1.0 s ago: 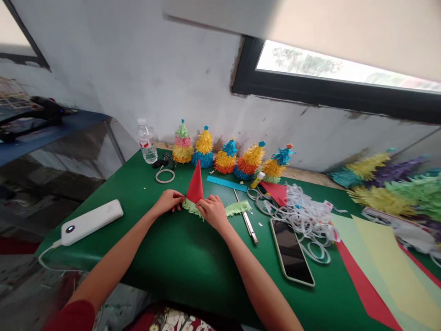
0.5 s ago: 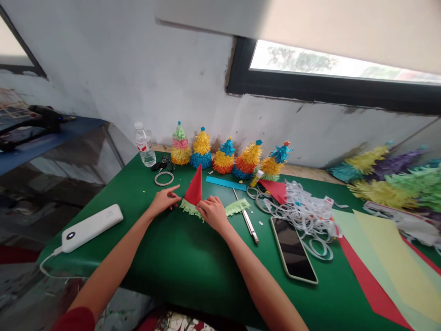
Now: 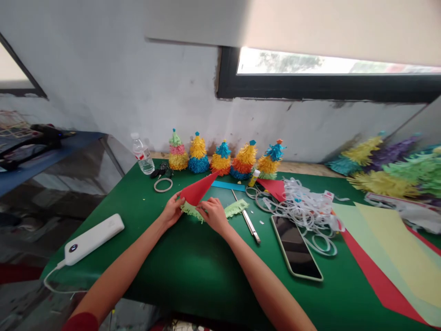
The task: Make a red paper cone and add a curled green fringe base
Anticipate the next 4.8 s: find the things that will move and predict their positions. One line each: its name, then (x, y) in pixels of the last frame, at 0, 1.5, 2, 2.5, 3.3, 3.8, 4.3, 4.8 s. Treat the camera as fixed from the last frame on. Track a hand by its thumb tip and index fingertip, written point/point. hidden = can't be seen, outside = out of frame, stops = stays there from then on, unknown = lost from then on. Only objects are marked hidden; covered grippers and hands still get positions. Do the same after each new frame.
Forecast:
red paper cone: (197, 190) (195, 183) (198, 184) (197, 186) (195, 185) (199, 184) (189, 181) (187, 180)
green paper fringe strip: (205, 213) (199, 210) (197, 209) (194, 209) (195, 213) (193, 209) (191, 206) (190, 205)
left hand: (186, 197)/(185, 190) (187, 197)/(188, 197) (190, 201)/(190, 199) (192, 203)/(189, 199) (191, 202)/(189, 198) (195, 206)/(195, 202) (191, 201)/(188, 196) (189, 200)/(185, 195)
right hand: (196, 207)/(198, 209) (198, 203)/(202, 208) (199, 203)/(203, 206) (196, 205)/(199, 208) (199, 205)/(201, 207) (199, 204)/(200, 207) (201, 205)/(198, 201) (211, 197)/(214, 193)

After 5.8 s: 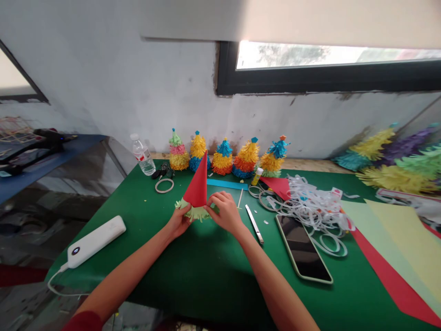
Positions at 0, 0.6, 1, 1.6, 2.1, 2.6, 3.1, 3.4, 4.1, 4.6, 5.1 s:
red paper cone: (198, 186) (200, 186) (199, 187) (196, 186) (193, 185) (195, 189) (199, 188) (201, 190) (190, 186) (184, 184) (189, 187)
green paper fringe strip: (195, 212) (195, 211) (192, 209) (189, 206) (191, 208) (193, 214) (191, 210) (190, 208) (189, 208) (187, 209) (189, 213)
left hand: (193, 202)/(193, 198) (195, 206)/(192, 197) (192, 202)/(190, 197) (191, 202)/(189, 196) (185, 198)/(185, 194) (188, 201)/(193, 198) (194, 208)/(192, 198) (192, 203)/(193, 198) (185, 197)/(185, 195) (181, 196)/(182, 193) (185, 196)/(190, 192)
right hand: (205, 205)/(208, 207) (205, 206)/(206, 208) (202, 208)/(203, 210) (201, 204)/(201, 205) (203, 204)/(204, 206) (201, 207)/(203, 207) (200, 206)/(202, 209) (198, 207)/(200, 209) (200, 209)/(195, 205) (198, 209)/(199, 206) (198, 206)/(198, 207)

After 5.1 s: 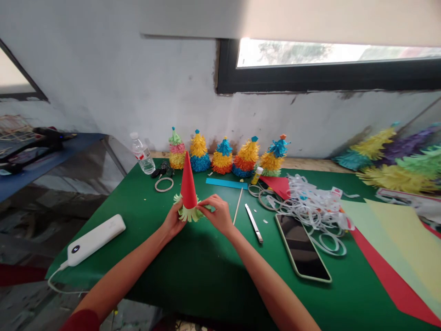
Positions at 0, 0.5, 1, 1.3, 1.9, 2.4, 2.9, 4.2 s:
red paper cone: (188, 186) (196, 185) (190, 182) (192, 183) (193, 189) (190, 194) (194, 198) (191, 187)
left hand: (184, 195)/(190, 191) (191, 204)/(192, 197) (185, 196)/(186, 194) (186, 196)/(189, 196) (189, 201)/(192, 198) (188, 204)/(192, 198) (189, 199)/(192, 197) (191, 204)/(192, 199)
right hand: (197, 205)/(198, 206) (196, 205)/(198, 207) (198, 203)/(200, 207) (197, 203)/(200, 206) (195, 208)/(202, 189) (204, 202)/(206, 188) (209, 198)/(209, 187) (197, 207)/(203, 194)

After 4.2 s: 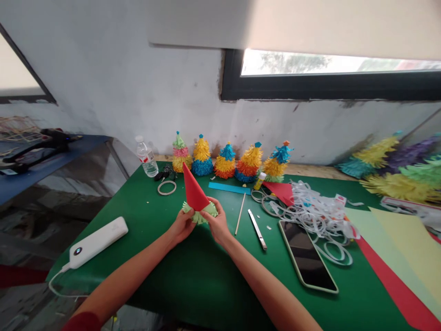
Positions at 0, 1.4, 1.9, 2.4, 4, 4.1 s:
red paper cone: (194, 191) (191, 211) (181, 228) (190, 211) (199, 168) (199, 169)
green paper fringe strip: (199, 214) (197, 220) (202, 213) (203, 223) (201, 184) (203, 184)
left hand: (195, 208)/(195, 203) (185, 203)/(189, 202) (187, 206)/(193, 207) (188, 203)/(192, 200) (200, 164)/(198, 160) (199, 170)/(196, 165)
right hand: (200, 212)/(206, 199) (203, 214)/(204, 194) (199, 225)/(198, 200) (206, 208)/(208, 196) (216, 204)/(216, 207) (216, 205)/(215, 207)

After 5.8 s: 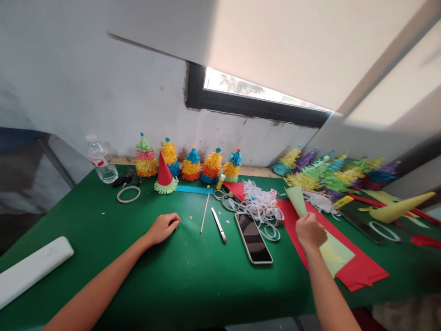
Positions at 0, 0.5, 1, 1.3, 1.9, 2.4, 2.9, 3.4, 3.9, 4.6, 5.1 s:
light green paper sheet: (316, 230) (220, 215) (193, 235) (175, 253) (174, 261) (177, 257) (177, 255) (177, 254) (179, 254) (178, 255) (165, 248)
yellow paper sheet: (329, 245) (267, 216) stops
left hand: (178, 221)/(180, 225) (173, 210)/(175, 217) (166, 216)/(166, 212) (151, 229)/(150, 226) (104, 264)/(123, 240) (174, 275)/(180, 248) (175, 262)/(179, 239) (175, 261)/(178, 237) (174, 270)/(177, 238) (123, 265)/(139, 246) (132, 262)/(138, 240)
right hand: (305, 214)/(306, 216) (218, 240)/(212, 236) (185, 265)/(178, 264) (222, 285)/(206, 279) (217, 268)/(212, 269) (218, 251)/(220, 248) (220, 253)/(217, 254) (221, 253)/(217, 253) (205, 264)/(201, 258) (229, 300)/(220, 280) (191, 308)/(188, 287)

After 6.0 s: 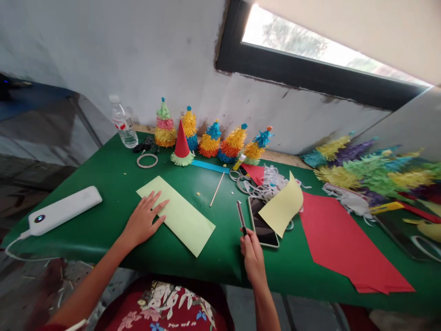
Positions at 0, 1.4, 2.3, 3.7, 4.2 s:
silver utility knife: hidden (219, 272) (207, 269) (190, 257) (213, 260)
left hand: (165, 215)/(169, 201) (184, 241)/(191, 214) (195, 249)/(205, 225) (178, 219)/(187, 204) unknown

